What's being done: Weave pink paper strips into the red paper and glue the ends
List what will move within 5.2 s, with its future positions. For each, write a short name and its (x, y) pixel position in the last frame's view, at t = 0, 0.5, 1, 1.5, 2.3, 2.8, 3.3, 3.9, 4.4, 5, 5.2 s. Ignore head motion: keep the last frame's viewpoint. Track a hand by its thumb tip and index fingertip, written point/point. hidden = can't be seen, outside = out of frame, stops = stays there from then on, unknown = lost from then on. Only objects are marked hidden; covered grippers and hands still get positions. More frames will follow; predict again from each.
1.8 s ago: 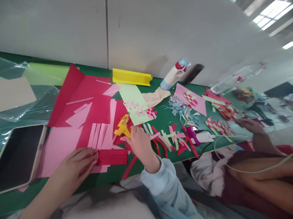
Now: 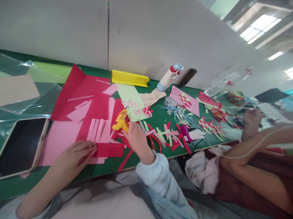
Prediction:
yellow hot glue gun: (121, 121) (121, 122) (117, 124) (116, 125) (111, 125) (118, 123) (123, 123) (129, 127) (149, 119) (153, 122) (153, 122)
long translucent glue stick: (80, 98) (80, 98) (80, 98) (80, 98) (80, 98) (86, 98) (93, 89) (103, 76) (100, 102) (103, 112) (104, 112)
left hand: (94, 155)/(98, 149) (94, 151)/(96, 148) (110, 145)/(107, 149) (106, 152)/(108, 151) (90, 148)/(87, 161) (83, 99)/(82, 99) unknown
right hand: (121, 132)/(128, 126) (122, 132)/(128, 125) (117, 135)/(124, 126) (118, 137)/(121, 131) (113, 137)/(115, 134) (119, 131)/(120, 137) (125, 132)/(124, 138) (131, 134)/(125, 140) (157, 131)/(134, 130) (162, 135)/(138, 132) (162, 133)/(137, 132)

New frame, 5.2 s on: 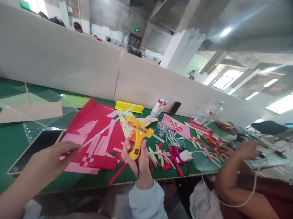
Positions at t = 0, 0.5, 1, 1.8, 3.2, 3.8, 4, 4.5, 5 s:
yellow hot glue gun: (139, 131) (139, 131) (137, 133) (142, 135) (125, 134) (109, 133) (108, 133) (107, 135) (107, 135)
long translucent glue stick: (108, 127) (107, 127) (103, 127) (101, 129) hidden hidden hidden hidden hidden
left hand: (74, 151)/(78, 150) (74, 151)/(78, 151) (77, 144)/(80, 145) (77, 145)/(80, 145) unknown
right hand: (144, 138)/(129, 139) (145, 137)/(129, 139) (143, 139)/(131, 146) (148, 141)/(139, 152) (125, 141)/(118, 143) (106, 144)/(113, 135) (106, 144)/(114, 134) (105, 147)/(112, 136) (106, 148)/(113, 136)

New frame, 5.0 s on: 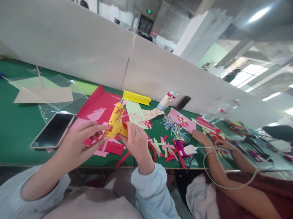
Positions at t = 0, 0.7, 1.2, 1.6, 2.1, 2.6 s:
yellow hot glue gun: (117, 122) (116, 121) (115, 123) (113, 121) (102, 112) (72, 107)
left hand: (104, 137)/(109, 130) (104, 139)/(108, 129) (102, 139)/(106, 131) (102, 139)/(104, 130) (102, 131)/(101, 127) (78, 118)/(79, 118)
right hand: (116, 134)/(122, 123) (116, 133)/(124, 123) (114, 133)/(123, 123) (113, 133)/(122, 123) (104, 122)/(112, 115) (83, 121)/(87, 107)

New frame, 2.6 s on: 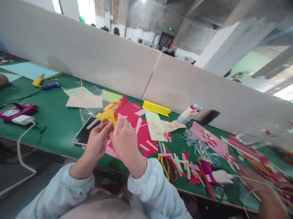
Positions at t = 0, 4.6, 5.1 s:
yellow hot glue gun: (109, 114) hidden (118, 114)
right hand: (115, 126)/(119, 115) (104, 141)/(105, 142) (118, 120)/(116, 124)

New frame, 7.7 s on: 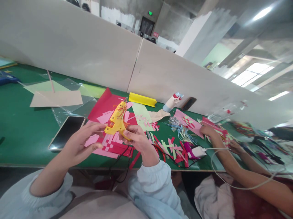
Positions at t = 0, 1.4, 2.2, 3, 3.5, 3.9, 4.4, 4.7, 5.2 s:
yellow hot glue gun: (118, 120) (134, 131) (122, 142) (127, 156) (132, 149) (134, 154) (133, 153) (132, 152) (132, 151)
left hand: (101, 143)/(106, 126) (87, 129)/(90, 131) (95, 133)/(98, 134) (111, 143)/(111, 143) (122, 153)/(117, 160) (130, 161)/(123, 168) (129, 160)/(121, 167) stops
right hand: (123, 131)/(121, 135) (139, 137)/(138, 141) (128, 148)/(127, 152) (131, 166)/(135, 165) (134, 159)/(136, 159) (135, 164)/(138, 165) (134, 163)/(143, 167) (134, 162)/(143, 166) (133, 160)/(138, 161)

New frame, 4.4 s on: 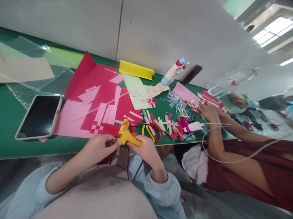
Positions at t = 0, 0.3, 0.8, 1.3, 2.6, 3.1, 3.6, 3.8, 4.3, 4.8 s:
yellow hot glue gun: (125, 134) (125, 133) (124, 132) (123, 132) (124, 132) (137, 120) (150, 120) (152, 119) (161, 117) (139, 127)
left hand: (121, 143)/(113, 150) (121, 142)/(112, 149) (120, 141)/(112, 148) (119, 141)/(109, 147) (120, 141)/(110, 148) (111, 130)/(102, 145) (106, 129)/(97, 144) (106, 129)/(99, 142) (107, 126)/(101, 137) (105, 126)/(100, 136)
right hand: (128, 143)/(137, 147) (128, 143)/(137, 146) (126, 141)/(132, 141) (125, 142)/(130, 134) (127, 140)/(128, 130) (143, 127)/(138, 131) (154, 128)/(150, 132) (156, 127)/(153, 131) (168, 124)/(159, 128) (142, 136)/(141, 125)

